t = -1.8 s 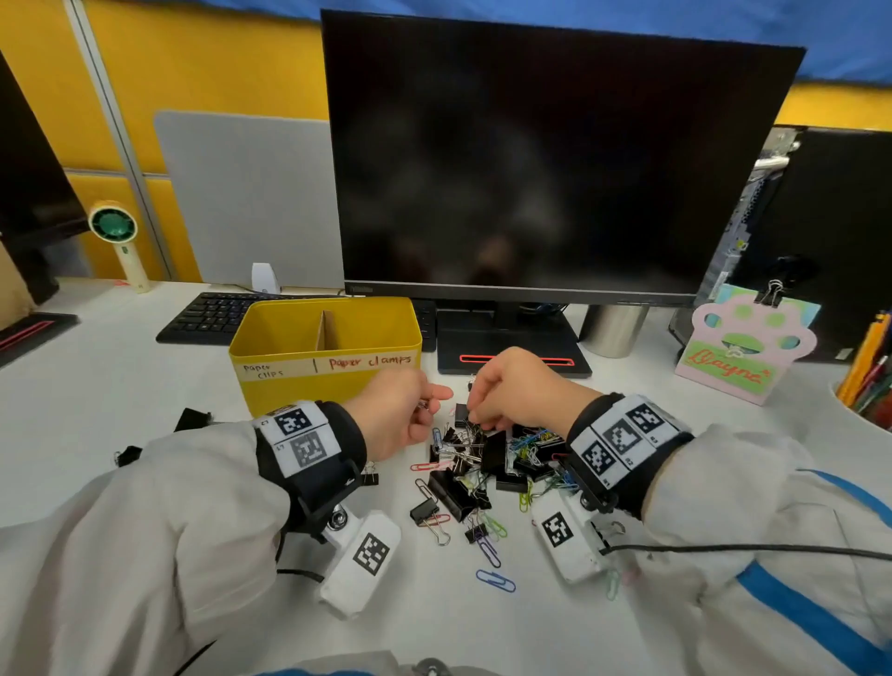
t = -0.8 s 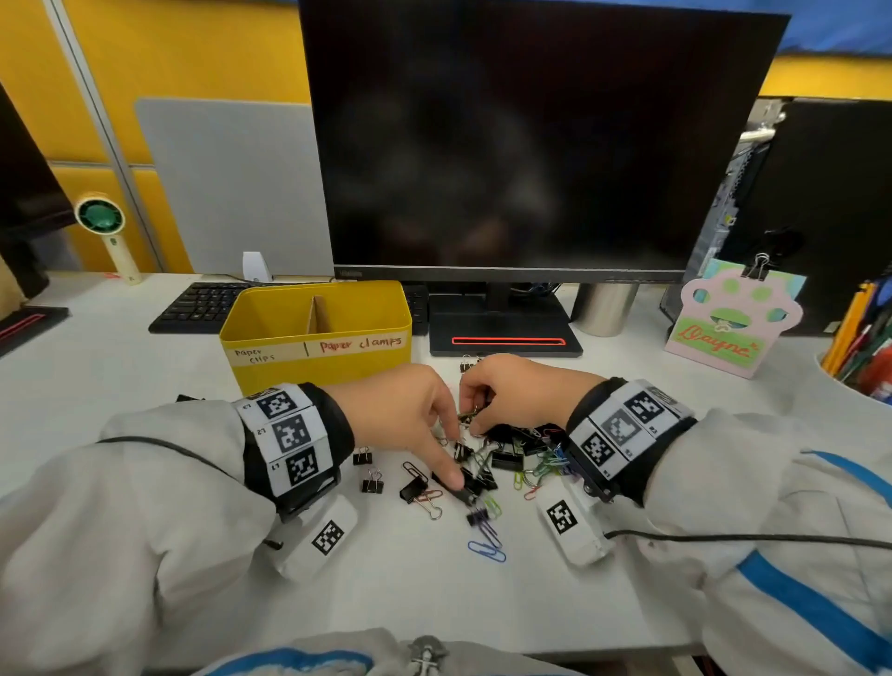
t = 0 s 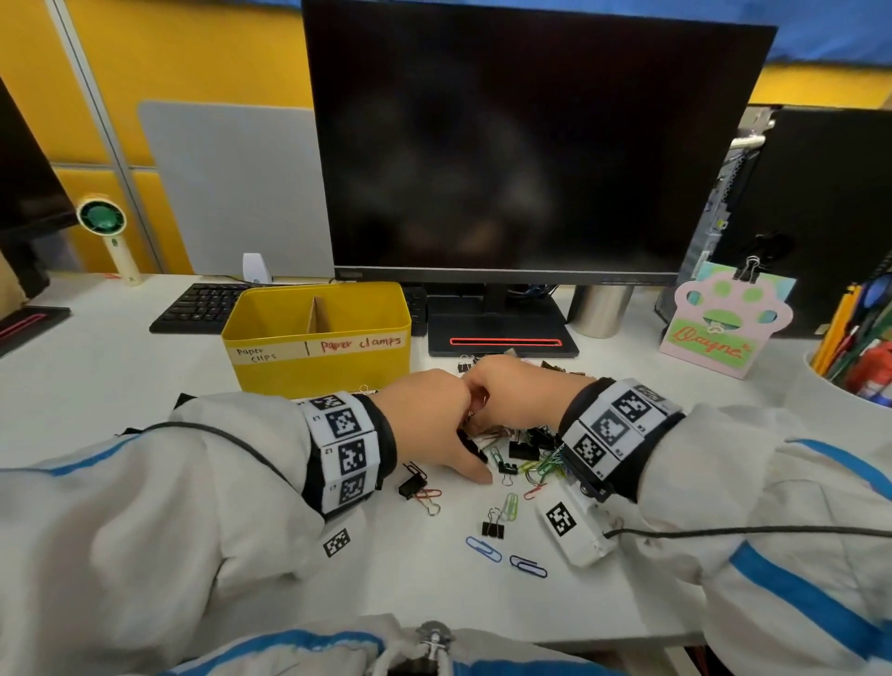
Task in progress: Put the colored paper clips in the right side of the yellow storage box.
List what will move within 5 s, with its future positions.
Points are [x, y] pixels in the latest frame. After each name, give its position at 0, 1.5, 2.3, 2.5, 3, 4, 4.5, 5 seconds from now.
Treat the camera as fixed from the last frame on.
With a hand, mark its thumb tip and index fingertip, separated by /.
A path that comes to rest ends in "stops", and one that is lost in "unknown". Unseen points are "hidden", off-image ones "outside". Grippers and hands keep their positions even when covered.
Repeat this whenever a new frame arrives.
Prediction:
blue paper clip: [484, 549] [484, 549] [484, 549] [484, 549] [484, 549] [492, 506] [495, 486] [498, 484]
left hand: [498, 477]/[447, 442] [511, 398]/[517, 420] [575, 519]/[580, 483] [569, 497]/[566, 470] [512, 384]/[509, 438] [520, 504]/[523, 480] [511, 461]/[483, 466] [491, 397]/[498, 418]
right hand: [468, 428]/[471, 417] [510, 421]/[520, 412] [609, 558]/[596, 513] [589, 531]/[586, 511] [539, 458]/[539, 452] [541, 512]/[540, 491] [552, 493]/[535, 479] [486, 408]/[471, 398]

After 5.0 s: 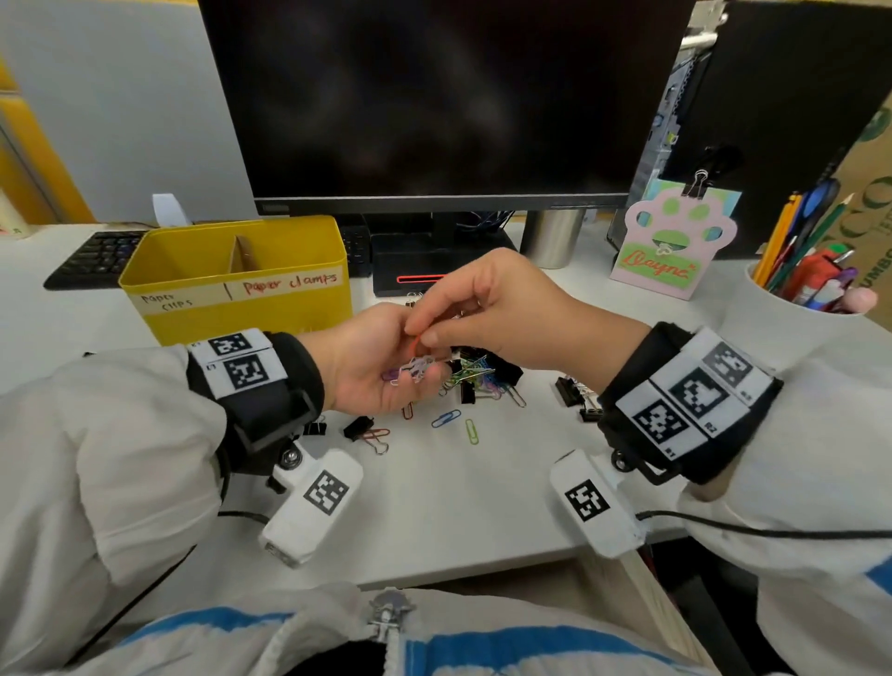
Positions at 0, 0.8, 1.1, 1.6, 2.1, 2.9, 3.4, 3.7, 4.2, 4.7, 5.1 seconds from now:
small bunch of colored paper clips: [413, 369] hidden hidden hidden [335, 376] hidden hidden hidden [254, 377] [301, 347] hidden
black binder clip: [358, 428] [358, 428] [358, 428] [358, 428] [358, 428] [361, 413] [281, 450] [252, 441] stops
left hand: [436, 330]/[442, 349] [425, 320]/[394, 356] [401, 391]/[396, 374] [340, 347]/[327, 337] [382, 326]/[386, 376] [381, 444]/[373, 419] [320, 448]/[301, 416] [292, 432]/[268, 401] [297, 307]/[301, 368] [325, 317]/[331, 338] [337, 411]/[325, 397]
right hand: [428, 339]/[411, 328] [460, 434]/[436, 416] [451, 419]/[443, 416] [451, 423]/[445, 421] [406, 365]/[393, 361] [456, 344]/[438, 341] [373, 445]/[389, 373] [321, 438]/[322, 385] [354, 396]/[346, 391] [327, 325]/[316, 316] [341, 446]/[333, 396]

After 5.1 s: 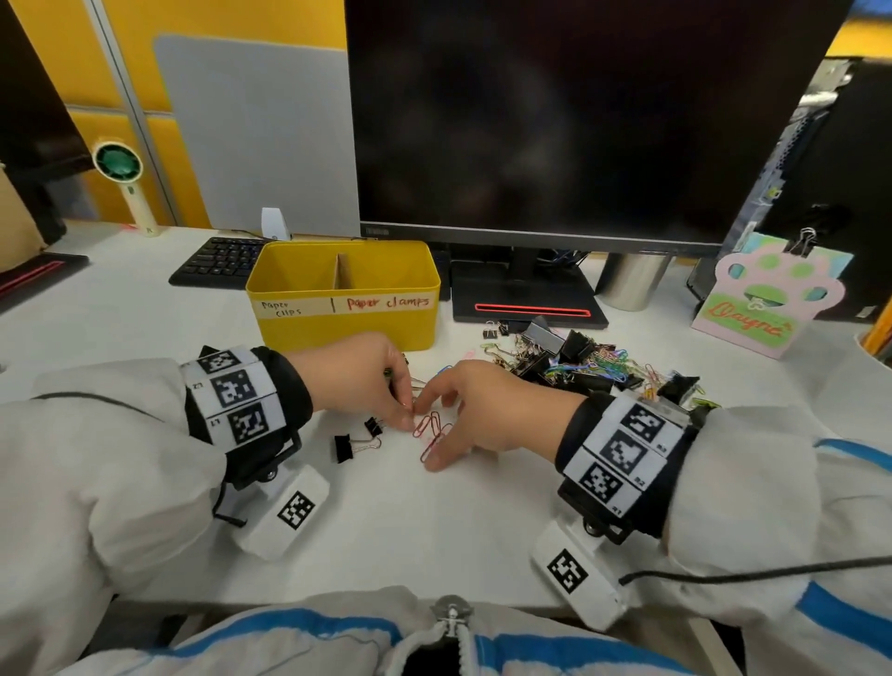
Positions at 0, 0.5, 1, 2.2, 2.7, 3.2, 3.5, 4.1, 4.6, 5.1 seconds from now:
blue paper clip: [521, 443] [521, 443] [521, 443] [515, 448] [500, 454] [545, 369] hidden hidden hidden hidden
left hand: [421, 429]/[411, 414] [433, 349]/[419, 369] [442, 446]/[432, 423] [432, 360]/[452, 355] [464, 353]/[463, 370] [438, 343]/[460, 355] [462, 405]/[468, 389] [467, 356]/[457, 368] [446, 304]/[456, 329] [455, 377]/[439, 361]
right hand: [423, 464]/[416, 414] [454, 402]/[447, 397] [478, 366]/[520, 361] [508, 446]/[506, 429] [505, 473]/[504, 457] [523, 330]/[521, 351] [460, 434]/[474, 410] [479, 396]/[479, 408] [469, 320]/[476, 328] [471, 352]/[468, 349]

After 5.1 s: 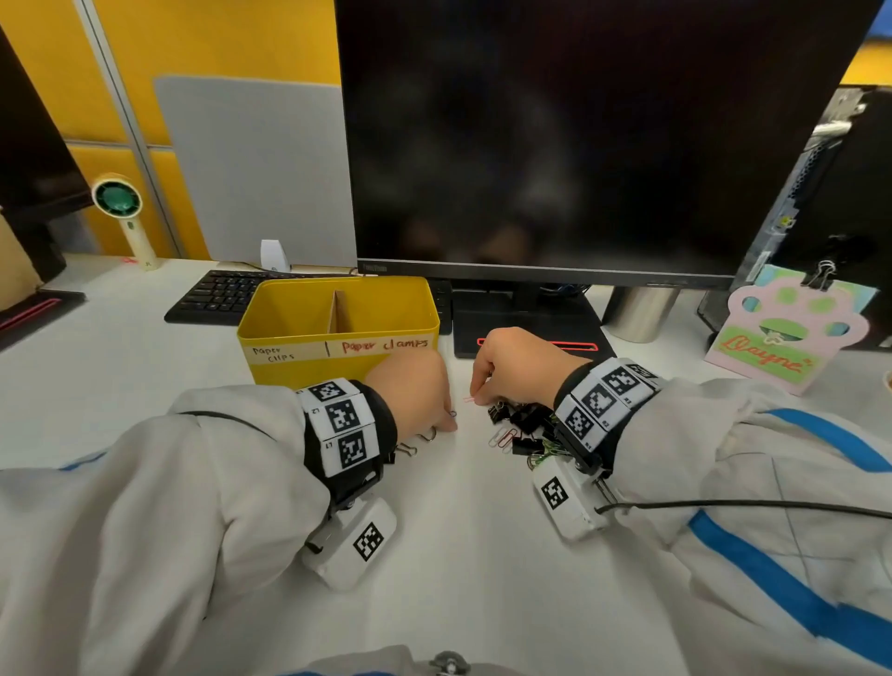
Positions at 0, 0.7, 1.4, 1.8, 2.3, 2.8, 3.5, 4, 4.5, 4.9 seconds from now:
few red and pink paper clips: hidden [528, 340] hidden hidden hidden hidden hidden hidden hidden [326, 287]
blue paper clip: hidden [526, 346] hidden hidden hidden hidden hidden hidden hidden [327, 286]
blue paper clip: hidden hidden [447, 416] [448, 418] [450, 420] [449, 417] [444, 418] [448, 393] hidden hidden
left hand: [456, 421]/[440, 401] [451, 402]/[448, 393] [437, 410]/[421, 395] [438, 408]/[428, 401] [445, 417]/[436, 410] [457, 425]/[432, 414] [457, 423]/[436, 409] [462, 401]/[449, 405] [310, 249]/[318, 262] [282, 266]/[296, 266]
right hand: [473, 393]/[470, 390] [513, 317]/[496, 330] [451, 419]/[450, 407] [445, 411]/[447, 411] [484, 421]/[486, 422] [465, 414]/[471, 410] [463, 418]/[457, 416] [449, 374]/[454, 381] [384, 253]/[402, 262] [335, 266]/[334, 267]

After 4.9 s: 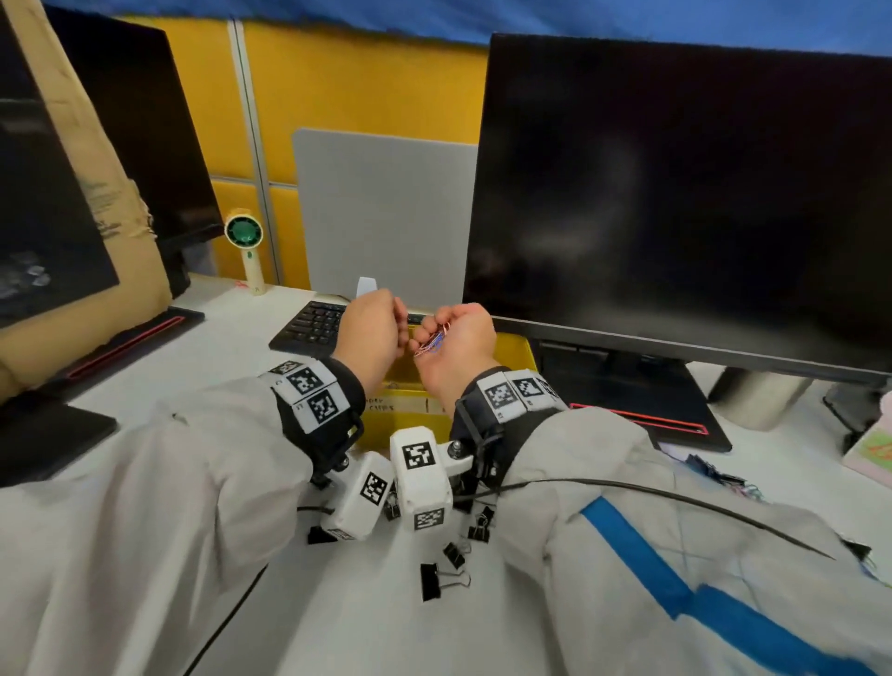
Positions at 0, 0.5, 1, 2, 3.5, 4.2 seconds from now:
left hand: [394, 315]/[408, 318] [363, 286]/[394, 309] [398, 280]/[405, 275] [594, 489]/[605, 473] [620, 528]/[598, 511] [653, 494]/[666, 492]
right hand: [444, 320]/[445, 322] [424, 322]/[407, 313] [419, 308]/[416, 299] [653, 515]/[651, 500] [721, 586]/[698, 541] [707, 531]/[719, 526]

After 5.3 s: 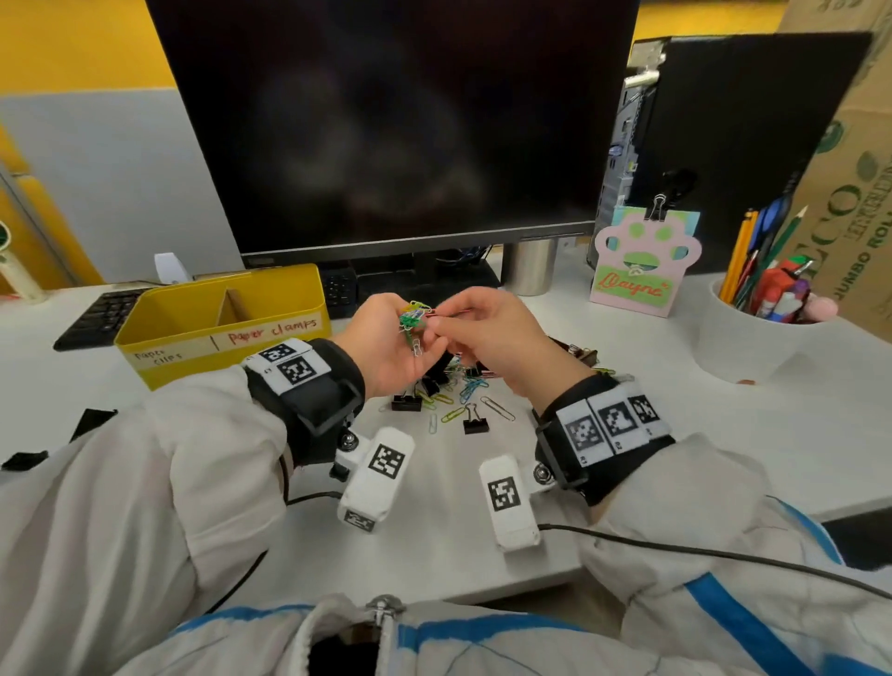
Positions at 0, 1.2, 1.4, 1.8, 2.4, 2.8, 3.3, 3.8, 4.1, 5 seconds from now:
tangled bunch of colored paper clips: [413, 323] [397, 358] [421, 357] hidden hidden hidden [412, 348] [418, 317] [398, 335] hidden
left hand: [414, 318]/[442, 321] [420, 314]/[428, 353] [426, 316]/[457, 364] [428, 362]/[435, 360] [418, 375]/[414, 363] [406, 330]/[392, 341] [421, 303]/[451, 351] [426, 299]/[426, 311] [393, 300]/[421, 321] [220, 284]/[222, 299]
right hand: [432, 321]/[434, 317] [472, 359]/[465, 352] [430, 345]/[425, 335] [455, 377]/[434, 356] [467, 377]/[448, 374] [458, 343]/[448, 340] [421, 333]/[415, 322] [436, 361]/[425, 338] [421, 310]/[402, 297] [230, 330]/[263, 342]

